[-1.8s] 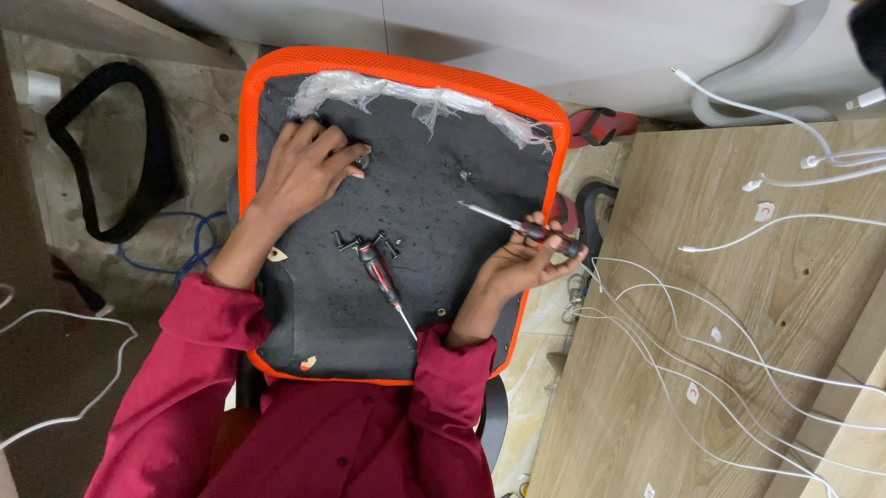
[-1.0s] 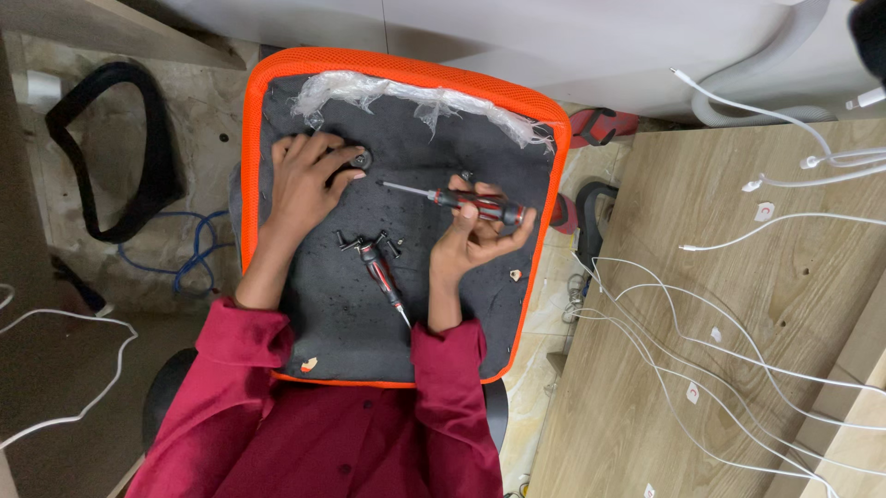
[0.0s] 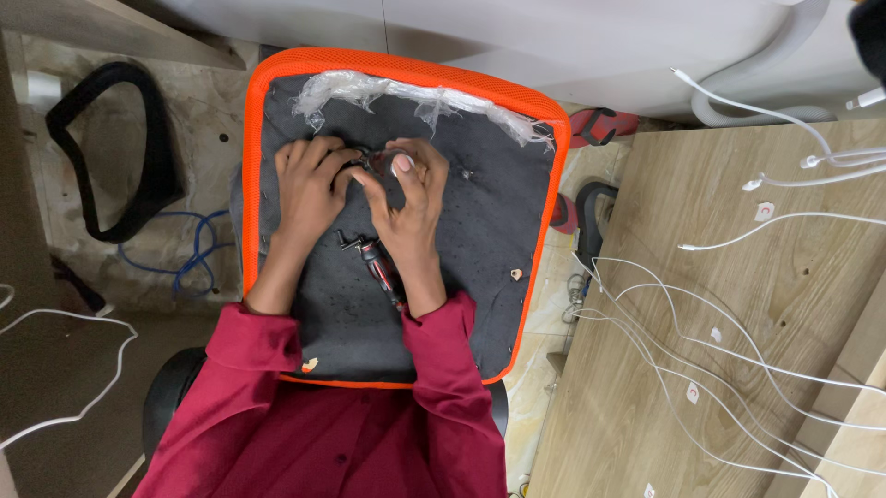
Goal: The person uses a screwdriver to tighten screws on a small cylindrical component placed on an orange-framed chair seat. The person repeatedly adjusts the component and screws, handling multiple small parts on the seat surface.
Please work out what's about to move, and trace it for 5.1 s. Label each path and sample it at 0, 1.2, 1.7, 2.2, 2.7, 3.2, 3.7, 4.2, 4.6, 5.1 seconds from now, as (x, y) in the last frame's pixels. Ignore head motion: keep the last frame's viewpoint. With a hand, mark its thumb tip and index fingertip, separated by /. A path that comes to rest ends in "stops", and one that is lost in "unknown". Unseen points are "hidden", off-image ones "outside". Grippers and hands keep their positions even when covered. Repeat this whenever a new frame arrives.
red and black screwdriver: (388, 163) (345, 131) (347, 127) (325, 133) (341, 143) (346, 137) (376, 134) (352, 135) (331, 151) (341, 142)
left hand: (355, 169)/(355, 155) (328, 172)/(333, 131) (356, 151)/(354, 137) (350, 151)/(335, 135) (346, 154)/(340, 142) (360, 145)/(357, 147) (360, 152)/(364, 130) (347, 143)/(357, 133) (350, 158)/(338, 152) (331, 160)/(340, 140)
right hand: (362, 168)/(400, 158) (361, 154)/(328, 123) (371, 153)/(338, 119) (313, 170)/(302, 120) (310, 162)/(318, 130) (328, 146)/(344, 117) (356, 136)/(378, 112) (340, 144)/(347, 116) (330, 167)/(320, 132) (329, 155)/(330, 125)

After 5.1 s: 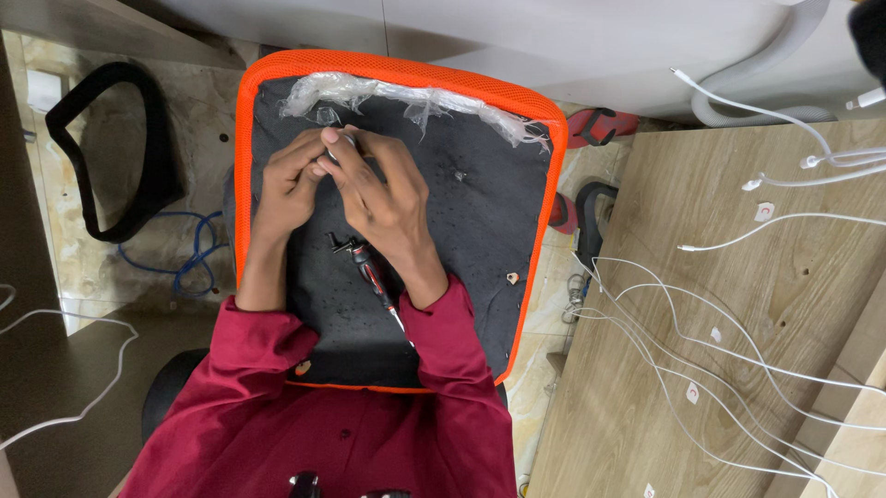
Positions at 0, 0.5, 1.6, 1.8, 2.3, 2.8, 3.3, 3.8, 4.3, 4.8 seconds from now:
red and black screwdriver: (339, 145) (330, 163) (319, 165) (330, 169) (303, 180) (314, 177) (304, 178) (282, 179) (385, 155) (408, 159)
left hand: (330, 163)/(339, 144) (337, 166)/(337, 148) (337, 164)/(331, 165) (351, 178)/(335, 179) (344, 171)/(324, 151) (350, 178)/(332, 154) (336, 183)/(318, 162) (317, 183)/(302, 158) (320, 172)/(318, 128) (337, 178)/(333, 148)
right hand: (327, 158)/(327, 129) (333, 169)/(319, 143) (325, 179)/(296, 148) (320, 188)/(302, 153) (303, 202)/(290, 159) (307, 203)/(291, 172) (307, 194)/(272, 172) (281, 204)/(262, 187) (385, 166)/(417, 132) (444, 157)/(475, 132)

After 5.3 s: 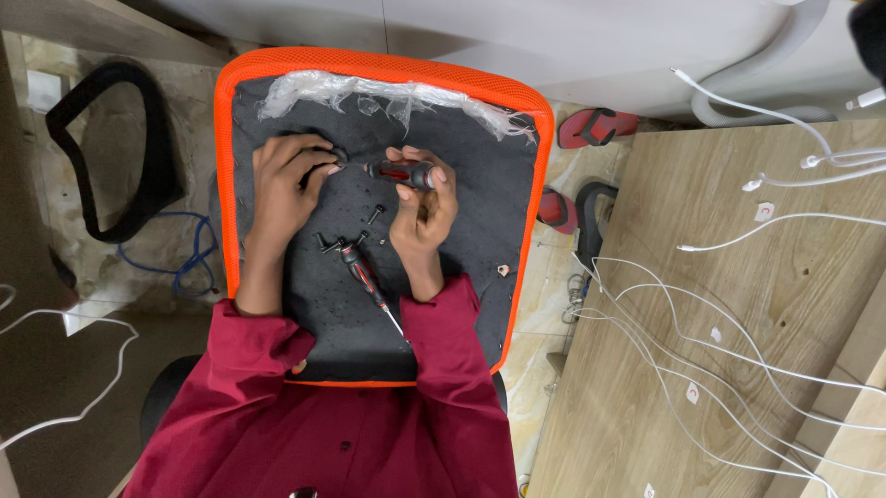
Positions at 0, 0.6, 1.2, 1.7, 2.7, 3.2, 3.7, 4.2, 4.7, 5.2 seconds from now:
orange-framed chair seat: (381, 219) (381, 219) (381, 219) (381, 219) (344, 208) (363, 194) stops
red and black screwdriver: (392, 172) (355, 178) (345, 174) (347, 165) (459, 165) (425, 153) (410, 143) (374, 114) (378, 104) (397, 110)
small black cylindrical component: (336, 159) (337, 161) (334, 160) (334, 159) (282, 161) (361, 137) stops
left hand: (333, 168)/(333, 158) (336, 172)/(335, 151) (334, 180)/(331, 145) (335, 178)/(334, 145) (277, 167)/(260, 147) (360, 149)/(359, 122) (366, 135)/(368, 122) (373, 139)/(369, 127) (370, 138)/(375, 100) (386, 131)/(388, 98)
right hand: (403, 182)/(434, 167) (328, 183)/(351, 171) (326, 178)/(340, 170) (323, 186)/(341, 163) (457, 176)/(520, 167) (413, 160)/(459, 158) (384, 152)/(423, 140) (369, 128)/(377, 103) (385, 126)/(384, 86) (389, 122)/(406, 91)

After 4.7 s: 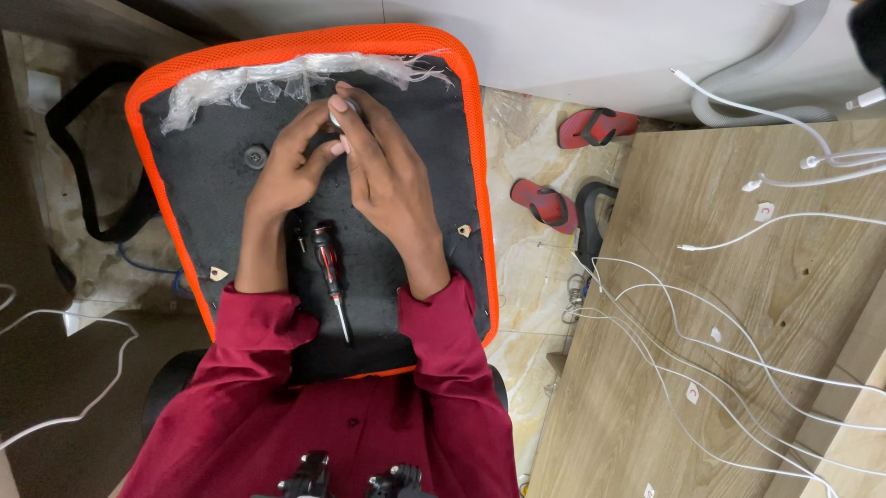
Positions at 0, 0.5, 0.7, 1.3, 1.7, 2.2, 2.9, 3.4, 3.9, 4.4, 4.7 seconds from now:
red and black screwdriver: (342, 115) (360, 121) (344, 134) (375, 133) (383, 138) (403, 138) (390, 136) (378, 134) (345, 110) (349, 123) (347, 130)
left hand: (341, 148)/(345, 111) (354, 142)/(355, 109) (344, 141)/(347, 119) (370, 150)/(375, 132) (333, 54)/(309, 25) (353, 74)/(316, 34) (371, 154)/(375, 127) (371, 140)/(372, 127) (368, 131)/(362, 126) (370, 136)/(367, 128) (378, 140)/(366, 127)
right hand: (345, 137)/(336, 99) (351, 133)/(359, 103) (328, 152)/(343, 113) (376, 164)/(378, 155) (395, 164)/(395, 166) (418, 154)/(412, 147) (371, 148)/(367, 133) (359, 135)/(377, 126) (342, 124)/(348, 94) (339, 132)/(350, 107) (340, 138)/(345, 113)

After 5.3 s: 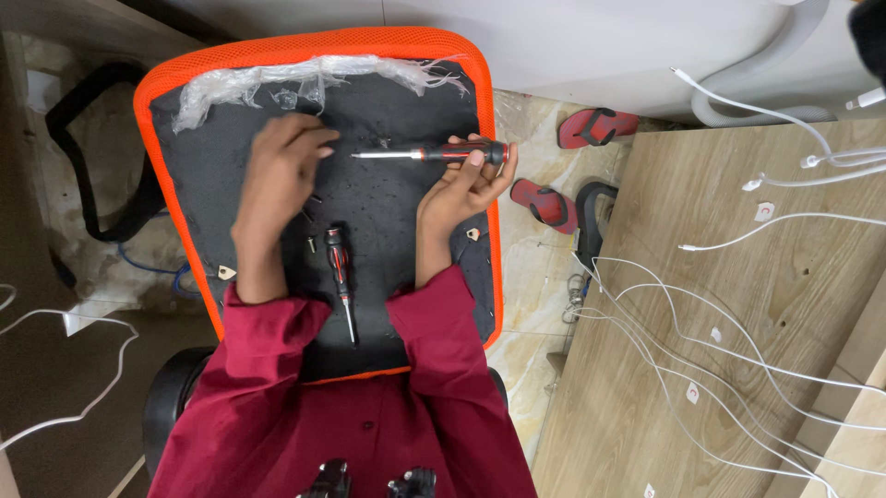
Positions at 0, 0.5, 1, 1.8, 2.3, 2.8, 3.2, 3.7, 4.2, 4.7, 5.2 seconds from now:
orange-framed chair seat: (330, 210) (337, 215) (348, 217) (356, 219) stops
red and black screwdriver: (433, 154) (404, 180) (420, 186) (417, 194) (411, 194) (405, 196) (403, 197) (400, 195) stops
small black cylindrical component: (276, 158) (285, 158) (298, 159) (311, 160) stops
left hand: (324, 152)/(332, 134) (290, 167)/(284, 143) (292, 154)/(282, 147) (314, 162)/(306, 144) (304, 157)/(303, 142) (280, 155)/(268, 120) (272, 151)/(273, 126) (320, 174)/(314, 142) (325, 183)/(301, 137) (311, 184)/(329, 164) (292, 180)/(325, 159)
right hand: (478, 156)/(513, 142) (429, 157)/(456, 133) (448, 163)/(474, 142) (443, 170)/(471, 149) (433, 170)/(461, 149) (426, 171)/(455, 149) (424, 172)/(451, 150) (421, 169)/(449, 145) (410, 169)/(441, 143) stops

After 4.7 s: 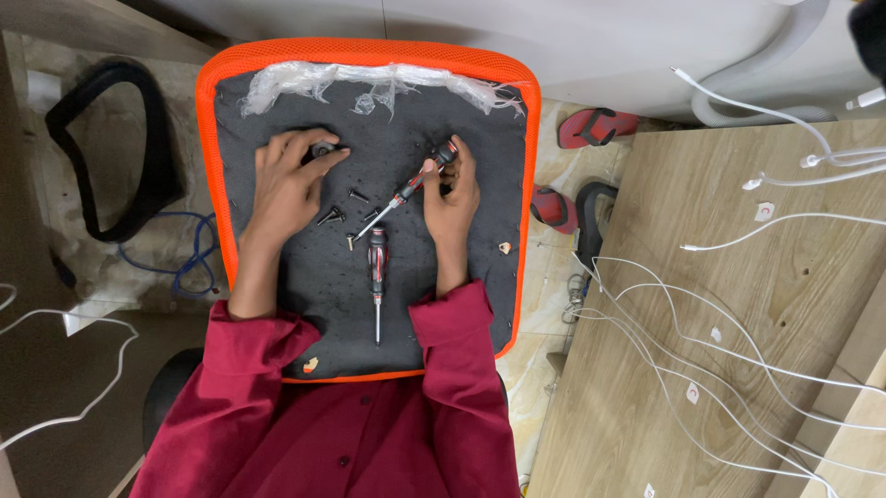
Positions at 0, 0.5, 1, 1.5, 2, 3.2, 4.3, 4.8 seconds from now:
left hand: (325, 176)/(344, 155) (306, 172)/(340, 151) (329, 169)/(328, 135) (331, 166)/(324, 137) (334, 165)/(310, 145) (321, 173)/(341, 150) (353, 170)/(330, 135) (353, 160)/(332, 133)

